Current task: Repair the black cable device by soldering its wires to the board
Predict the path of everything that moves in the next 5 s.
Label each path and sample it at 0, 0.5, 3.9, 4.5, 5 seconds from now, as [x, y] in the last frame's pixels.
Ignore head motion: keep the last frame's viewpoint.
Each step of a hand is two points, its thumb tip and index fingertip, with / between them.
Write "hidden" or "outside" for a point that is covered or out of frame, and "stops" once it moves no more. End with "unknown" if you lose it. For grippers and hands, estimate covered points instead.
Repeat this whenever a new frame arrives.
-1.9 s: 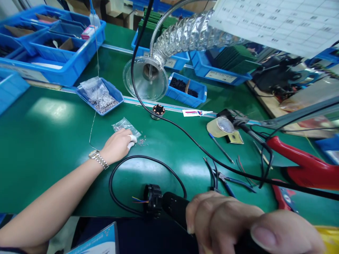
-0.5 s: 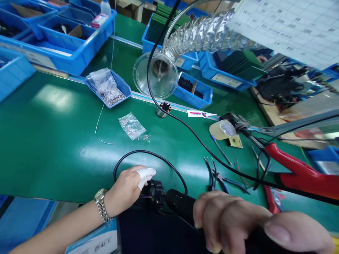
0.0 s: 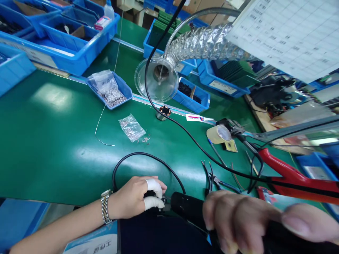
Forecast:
black electric screwdriver: [252, 229] [247, 227] hidden [198, 214] [198, 216]
black switch device with cable: [156, 200] [156, 200] [150, 204] [148, 204] [146, 205]
left hand: [164, 204]/[162, 202] [165, 205]/[162, 203] [160, 224]/[165, 194] stops

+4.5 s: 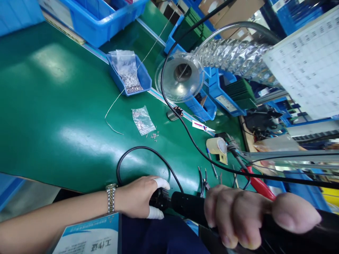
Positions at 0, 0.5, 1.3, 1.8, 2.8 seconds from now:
black electric screwdriver: [246, 220] [248, 223] [282, 243] outside hidden
black switch device with cable: [160, 200] [159, 200] [171, 204] [229, 224] [265, 224]
left hand: [163, 219]/[170, 193] [163, 219]/[170, 194] [168, 204]/[171, 206] [166, 183]/[165, 185] [164, 137]/[158, 140]
right hand: [305, 247]/[285, 232] [320, 251]/[292, 244] unknown

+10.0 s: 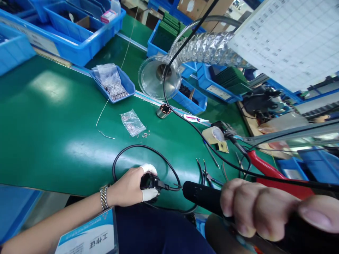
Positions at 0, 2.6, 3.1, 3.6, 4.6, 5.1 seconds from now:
black electric screwdriver: [257, 214] hidden [310, 242] [318, 246] outside [324, 234]
black switch device with cable: [150, 184] [189, 184] [220, 189] [219, 199] [246, 209] [191, 204]
left hand: [155, 192]/[158, 178] [139, 189]/[170, 193] [177, 185]/[168, 170] [182, 200]/[171, 184] [146, 134]/[143, 134] unknown

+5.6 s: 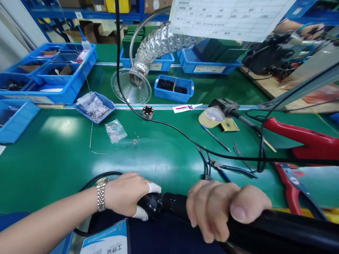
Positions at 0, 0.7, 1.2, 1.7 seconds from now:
black electric screwdriver: [238, 223] [216, 212] hidden hidden
black switch device with cable: [151, 205] [155, 198] [162, 185] [161, 182]
left hand: [149, 221]/[162, 195] [144, 207]/[158, 189] [141, 188]/[147, 184] [152, 194]/[155, 192]
right hand: [269, 223]/[266, 219] [259, 219]/[251, 232] unknown

